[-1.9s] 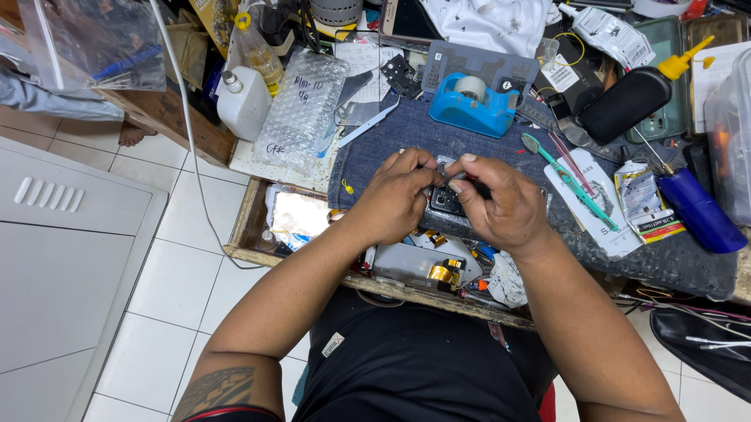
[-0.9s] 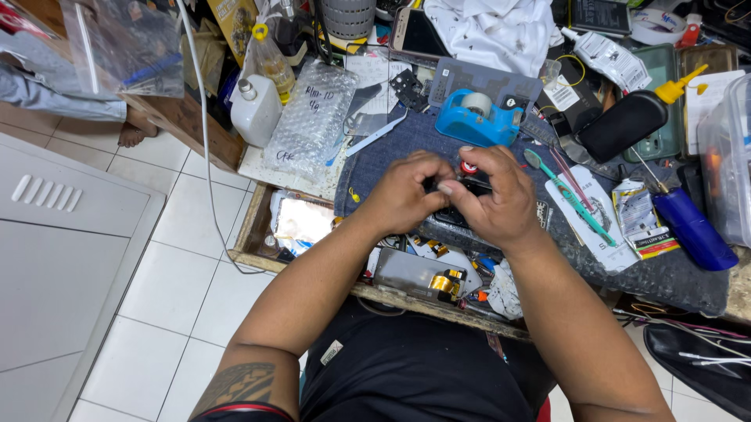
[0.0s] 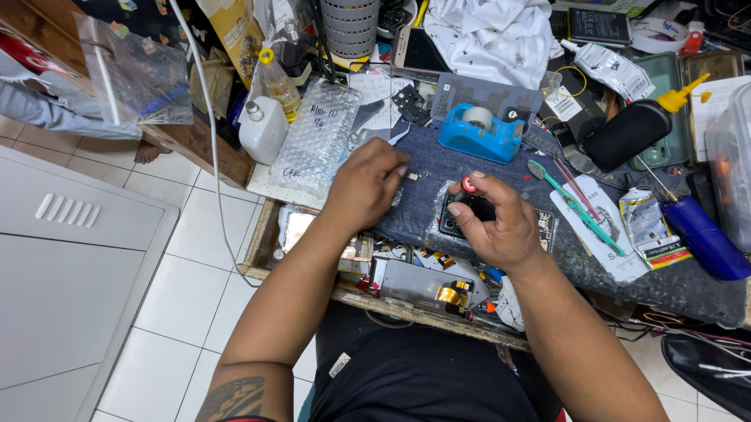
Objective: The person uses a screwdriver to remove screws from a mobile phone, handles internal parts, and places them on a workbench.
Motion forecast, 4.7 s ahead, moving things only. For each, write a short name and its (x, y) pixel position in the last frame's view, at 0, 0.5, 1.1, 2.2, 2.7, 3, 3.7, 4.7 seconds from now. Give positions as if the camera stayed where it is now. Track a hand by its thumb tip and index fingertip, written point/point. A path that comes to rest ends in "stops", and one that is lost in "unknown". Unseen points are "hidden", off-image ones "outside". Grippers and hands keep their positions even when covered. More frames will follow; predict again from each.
silver precision screwdriver with red cap: (465, 190) (519, 195) (564, 221) (530, 205) (518, 195) (511, 206) (504, 211) (509, 217)
left hand: (399, 169)/(402, 161) (416, 162)/(418, 162) (417, 161)/(414, 155) (449, 197)/(451, 184) (451, 203)/(446, 186) (439, 200)/(439, 185) (435, 193)/(437, 180) (438, 198)/(439, 188)
right hand: (453, 208)/(476, 181) (510, 201)/(551, 183) (559, 226)/(610, 211) (525, 208)/(595, 197) (509, 200)/(574, 186) (505, 210)/(563, 200) (496, 218)/(553, 214) (502, 224)/(562, 218)

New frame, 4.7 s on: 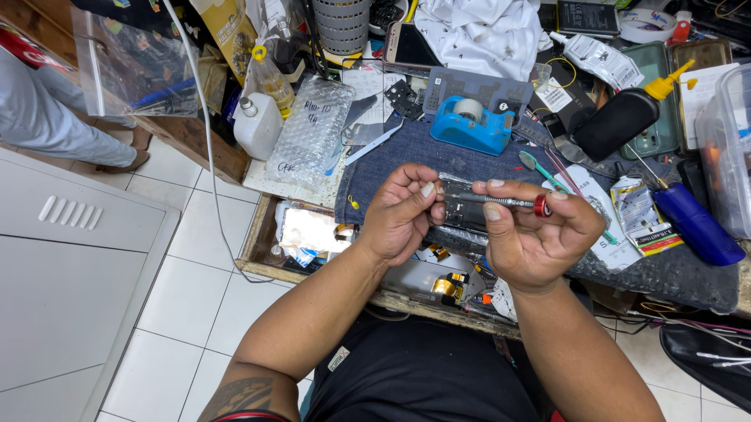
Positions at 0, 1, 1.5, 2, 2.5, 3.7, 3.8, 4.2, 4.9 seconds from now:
silver precision screwdriver with red cap: (499, 200) (479, 186) (463, 192) (460, 194) (453, 197) (465, 190) (468, 190) (431, 207) (451, 196)
left hand: (431, 187)/(432, 177) (427, 204)/(443, 175) (421, 218)/(442, 186) (422, 220)/(440, 192) (426, 208)/(434, 191) (458, 221)/(460, 194) (458, 218)/(452, 201) (440, 232)/(437, 207) (439, 233)/(447, 152)
right hand: (493, 208)/(549, 198) (471, 197)/(504, 173) (455, 203)/(479, 177) (453, 204)/(473, 179) (442, 206)/(466, 183) (457, 203)/(473, 174) (458, 203)/(482, 177) (434, 218)/(440, 200) (438, 209)/(455, 180)

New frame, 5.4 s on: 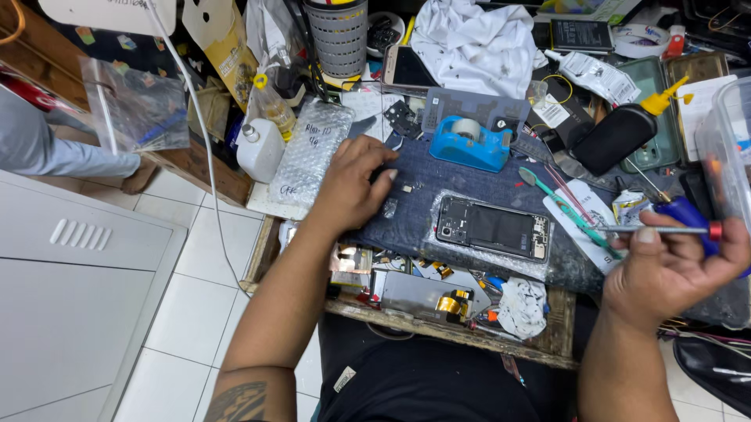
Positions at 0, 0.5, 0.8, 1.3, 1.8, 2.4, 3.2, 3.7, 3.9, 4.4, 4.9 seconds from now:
silver precision screwdriver with red cap: (655, 230) (630, 234) (633, 233) (636, 237) (644, 229) (537, 237) (521, 240) (508, 226) (511, 229) (497, 231) (493, 231)
left hand: (398, 183)/(396, 162) (419, 186)/(418, 180) (422, 184)/(422, 178) (423, 176)/(413, 171) (463, 198)/(453, 190) (478, 236)/(466, 227) (474, 239)/(461, 231) (456, 231)/(451, 223) stops
right hand: (645, 233)/(722, 230) (628, 235)/(690, 227) (632, 232)/(697, 226) (636, 235)/(696, 225) (643, 230)/(716, 225) (527, 246)/(589, 224) (511, 246)/(556, 227) (498, 229)/(526, 205) (505, 234)/(537, 210) (489, 235)/(516, 213) (485, 234)/(504, 215)

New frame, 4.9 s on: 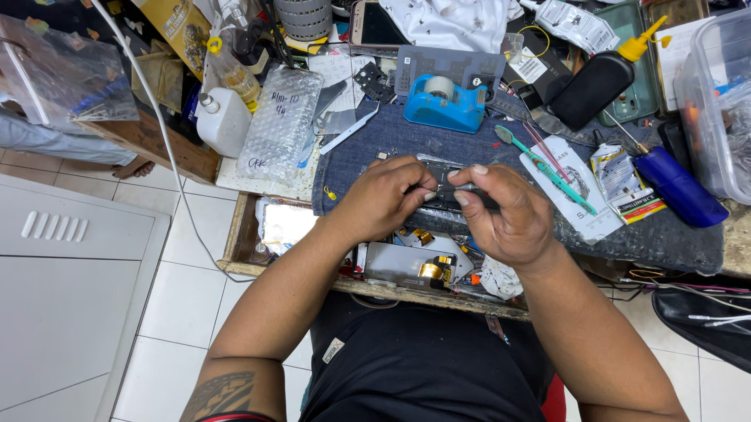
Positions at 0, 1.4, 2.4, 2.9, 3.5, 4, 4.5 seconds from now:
silver precision screwdriver with red cap: (465, 188) (440, 188) (428, 182) (431, 184) (434, 181) (436, 179) (437, 187)
left hand: (431, 195)/(429, 187) (427, 218)/(428, 201) (429, 201)/(426, 177) (433, 205)/(421, 184) (425, 209)/(411, 180) (424, 206)/(415, 175) (399, 212)/(395, 155)
right hand: (458, 192)/(474, 169) (439, 194)/(437, 166) (430, 187)/(426, 153) (420, 193)/(425, 161) (430, 201)/(431, 161) (432, 202)/(419, 169) (428, 202)/(437, 160)

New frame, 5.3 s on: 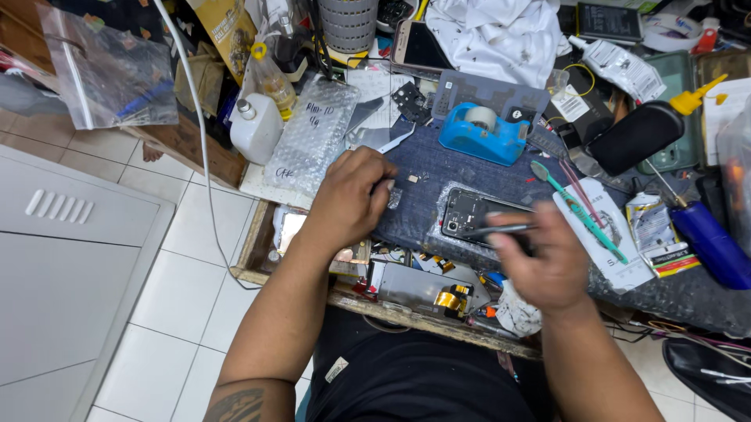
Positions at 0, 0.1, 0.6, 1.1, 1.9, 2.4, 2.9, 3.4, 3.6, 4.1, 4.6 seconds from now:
silver precision screwdriver with red cap: (502, 229) (570, 222) (638, 237) (626, 241) (621, 242) (623, 239) (624, 236) (482, 194) (470, 188) (452, 190) (467, 196)
left hand: (390, 189)/(392, 177) (390, 190)/(393, 182) (419, 184)/(419, 182) (419, 181)/(417, 179) (416, 177)/(414, 172) (429, 172)/(421, 165) (417, 186)/(420, 179) (427, 204)/(428, 187) stops
right hand: (496, 243)/(539, 201) (558, 230)/(635, 206) (626, 234)/(710, 229) (617, 240)/(688, 236) (613, 244)/(685, 236) (614, 240)/(686, 230) (614, 240)/(689, 229) (474, 206)/(500, 172) (464, 198)/(485, 162) (447, 199)/(451, 170) (439, 199)/(445, 169)

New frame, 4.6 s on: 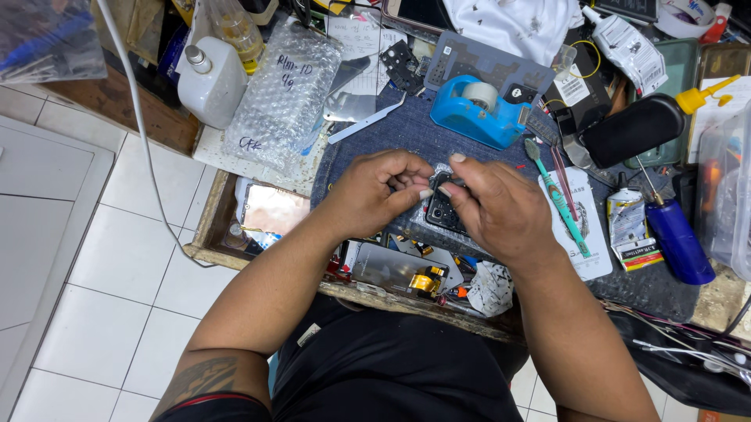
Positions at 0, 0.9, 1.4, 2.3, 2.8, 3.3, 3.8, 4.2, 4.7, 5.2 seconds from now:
silver precision screwdriver with red cap: (481, 196) (521, 222) (509, 207) (488, 196) (478, 190) (492, 175) (545, 191) (580, 201) (651, 245) (657, 245)
left hand: (426, 193)/(428, 174) (434, 210)/(445, 190) (453, 212)/(479, 180) (452, 215)/(487, 167) (467, 208)/(494, 149) (460, 194)/(491, 139) (409, 133)/(420, 115) (418, 151)/(418, 141) (421, 147)/(420, 131) (412, 136)/(411, 132)
right hand: (443, 189)/(458, 159) (505, 229)/(587, 212) (499, 208)/(544, 182) (469, 206)/(494, 167) (457, 197)/(481, 166) (478, 191)/(515, 170) (486, 198)/(511, 180) (556, 204)/(629, 195) (637, 251)/(719, 252) (644, 244)/(723, 246)

